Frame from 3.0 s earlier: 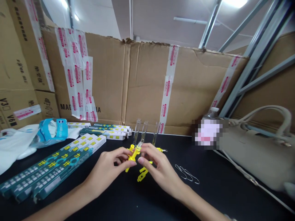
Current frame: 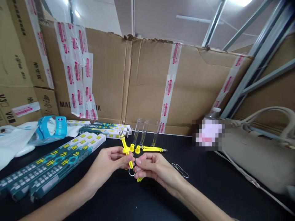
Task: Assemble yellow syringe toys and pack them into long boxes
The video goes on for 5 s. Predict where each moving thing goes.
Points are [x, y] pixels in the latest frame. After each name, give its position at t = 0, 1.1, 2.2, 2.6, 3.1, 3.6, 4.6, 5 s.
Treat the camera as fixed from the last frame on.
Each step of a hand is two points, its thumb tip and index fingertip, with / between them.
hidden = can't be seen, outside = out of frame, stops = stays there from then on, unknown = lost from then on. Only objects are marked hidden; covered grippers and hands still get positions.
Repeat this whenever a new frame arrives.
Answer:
yellow plunger rod with spring: [126, 150] [125, 149] [129, 156] [128, 157] [128, 159] [128, 158] [127, 158] [127, 154]
left hand: [137, 156]/[133, 155] [134, 153]/[130, 156] [134, 156]/[127, 165] [134, 159]/[126, 167] [133, 161]/[127, 169] [134, 160]/[126, 169] [135, 160]/[127, 169] [132, 155]/[131, 163]
right hand: [137, 161]/[137, 164] [137, 158]/[135, 162] [133, 178]/[135, 185] [135, 179]/[137, 185] [137, 181]/[136, 184] [137, 181]/[135, 182] [136, 177]/[134, 180] [134, 166]/[132, 169]

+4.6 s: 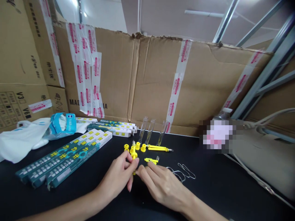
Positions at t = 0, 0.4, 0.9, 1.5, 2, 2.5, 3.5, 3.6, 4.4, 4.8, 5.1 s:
yellow plunger rod with spring: [134, 155] [134, 151] [133, 147] [137, 156] [140, 176] [131, 148] [135, 157] [135, 157] [135, 153] [137, 168] [134, 169]
metal S-hook: hidden hidden [134, 169] [136, 178] [138, 206] [123, 179] hidden hidden hidden hidden hidden
flat yellow plastic tab: hidden hidden hidden hidden hidden [153, 165] [152, 154] [152, 152] [157, 159] [149, 164] [153, 161]
left hand: [142, 157]/[133, 166] [140, 152]/[138, 160] [138, 149]/[135, 154] [144, 157]/[139, 147] [149, 163]/[148, 162] [136, 145]/[136, 146] [138, 156]/[140, 165] [139, 156]/[141, 164] [137, 156]/[138, 167] [138, 166]/[137, 178] [143, 168]/[141, 173]
right hand: [143, 174]/[141, 177] [141, 163]/[139, 166] [132, 178]/[132, 166] [148, 159]/[143, 148] [148, 160]/[146, 155] [159, 153]/[151, 154] [155, 151]/[159, 156] [156, 151]/[160, 155] [156, 153]/[161, 160] [144, 171]/[136, 163] [143, 164]/[143, 168]

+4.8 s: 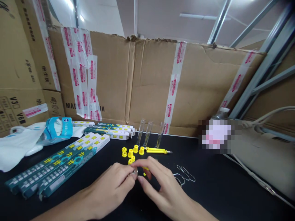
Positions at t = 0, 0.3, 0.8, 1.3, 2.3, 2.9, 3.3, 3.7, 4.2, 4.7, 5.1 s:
yellow plunger rod with spring: [134, 173] [131, 174] [127, 169] [126, 171] [126, 169] [118, 188] [117, 189] [122, 174] [125, 168] [128, 162] [129, 164]
flat yellow plastic tab: [146, 169] [150, 165] [154, 163] [154, 163] [150, 158] [148, 162] [142, 170] [142, 173] [141, 176] [140, 166] [142, 170]
left hand: [135, 171]/[134, 184] [140, 173]/[138, 178] [138, 166]/[143, 165] [138, 167]/[143, 165] [139, 165]/[140, 166] [139, 163]/[138, 165] [136, 163]/[136, 165] [134, 165]/[136, 166] [134, 166]/[139, 170] [136, 161]/[129, 158] [133, 160]/[130, 166]
right hand: [141, 177]/[132, 168] [140, 168]/[140, 173] [142, 162]/[144, 169] [145, 163]/[144, 169] [150, 155]/[144, 157] [145, 160]/[141, 166] [138, 171]/[143, 173] [136, 172]/[145, 178] [135, 172]/[144, 178] [140, 167]/[145, 172] [139, 169]/[142, 177]

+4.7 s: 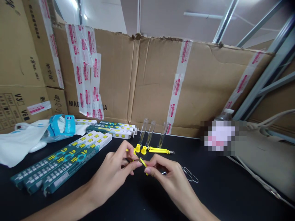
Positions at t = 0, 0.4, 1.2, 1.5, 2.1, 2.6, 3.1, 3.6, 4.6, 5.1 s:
yellow plunger rod with spring: [131, 161] [132, 163] [134, 166] [128, 163] [130, 163] [129, 164] [130, 166] [131, 164] [132, 164] [129, 158]
metal S-hook: hidden hidden [93, 176] [86, 179] [85, 181] [84, 182] [85, 182] [86, 182] [86, 185] hidden
flat yellow plastic tab: [144, 165] [146, 169] [148, 164] [141, 160] [140, 159] [140, 160] [140, 161] [142, 160] [144, 163] [140, 154]
left hand: [139, 160]/[132, 157] [137, 159]/[133, 165] [137, 159]/[137, 163] [139, 160]/[138, 167] [138, 159]/[136, 167] [137, 161]/[137, 168] [138, 163]/[136, 170] [140, 162]/[137, 171] [139, 162]/[140, 170] [138, 156]/[135, 167]
right hand: [144, 166]/[148, 172] [143, 169]/[146, 176] [145, 167]/[147, 169] [156, 154]/[150, 150] [160, 162]/[154, 160] [165, 157]/[156, 153] [160, 156]/[156, 156] [150, 158]/[149, 153] [157, 142]/[162, 135] [160, 142]/[155, 139]

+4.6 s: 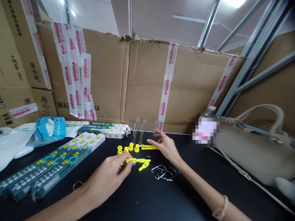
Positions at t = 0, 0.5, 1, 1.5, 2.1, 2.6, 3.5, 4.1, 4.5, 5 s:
yellow plunger rod with spring: [124, 162] [122, 157] [122, 164] [124, 166] [120, 174] [138, 152] [141, 157] [140, 160] [139, 159] [135, 159]
flat yellow plastic tab: [136, 160] [133, 152] [136, 154] [139, 157] [146, 154] [163, 137] [163, 139] [158, 133] [169, 150] [160, 140]
clear plastic tube: [155, 131] [157, 134] [147, 146] [148, 150] [156, 148] [169, 133] [149, 149] [146, 150] [152, 155] [145, 151]
left hand: [132, 160]/[133, 167] [130, 154]/[128, 164] [134, 166]/[130, 148] [125, 153]/[124, 141] [123, 147]/[129, 149] [135, 162]/[136, 154] [137, 167]/[138, 156] [134, 171]/[137, 162] [142, 170]/[141, 162] [138, 164]/[137, 165]
right hand: [149, 140]/[154, 133] [151, 139]/[147, 137] [139, 155]/[136, 148] [126, 172]/[132, 159] [131, 165]/[139, 154] [151, 143]/[156, 136] [137, 159]/[137, 156] [135, 161]/[134, 161] [133, 163]/[132, 153] [151, 142]/[150, 135]

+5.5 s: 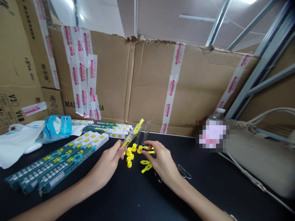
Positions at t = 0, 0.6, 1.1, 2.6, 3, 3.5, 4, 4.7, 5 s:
flat yellow plastic tab: [138, 126] [144, 137] [145, 142] [140, 143] [140, 143] [140, 143] [142, 146] [142, 145] [143, 149]
clear plastic tube: [131, 136] [133, 141] [136, 144] [131, 144] [132, 143] [131, 144] [132, 146] [133, 144] [134, 148]
yellow flanged cap: [140, 150] [158, 138] [158, 139] [145, 143] [146, 143] [146, 143] [148, 147] [148, 146] [149, 150]
small yellow round nut: [132, 157] [132, 157] [132, 157] [132, 157] [133, 156] [147, 149] [151, 147] [152, 145] [152, 150]
left hand: [125, 145]/[123, 157] [121, 144]/[123, 150] [122, 147]/[124, 153] [123, 143]/[123, 146] [122, 144]/[122, 147] [123, 145]/[122, 147] [124, 146]/[122, 147] [123, 144]/[123, 145] [125, 146]/[124, 147]
right hand: [143, 151]/[143, 145] [158, 139]/[156, 136] [158, 141]/[157, 137] [147, 151]/[146, 138] [135, 159]/[133, 153] [148, 149]/[145, 145] [150, 148]/[149, 144] [152, 147]/[149, 144] [152, 147]/[154, 161]

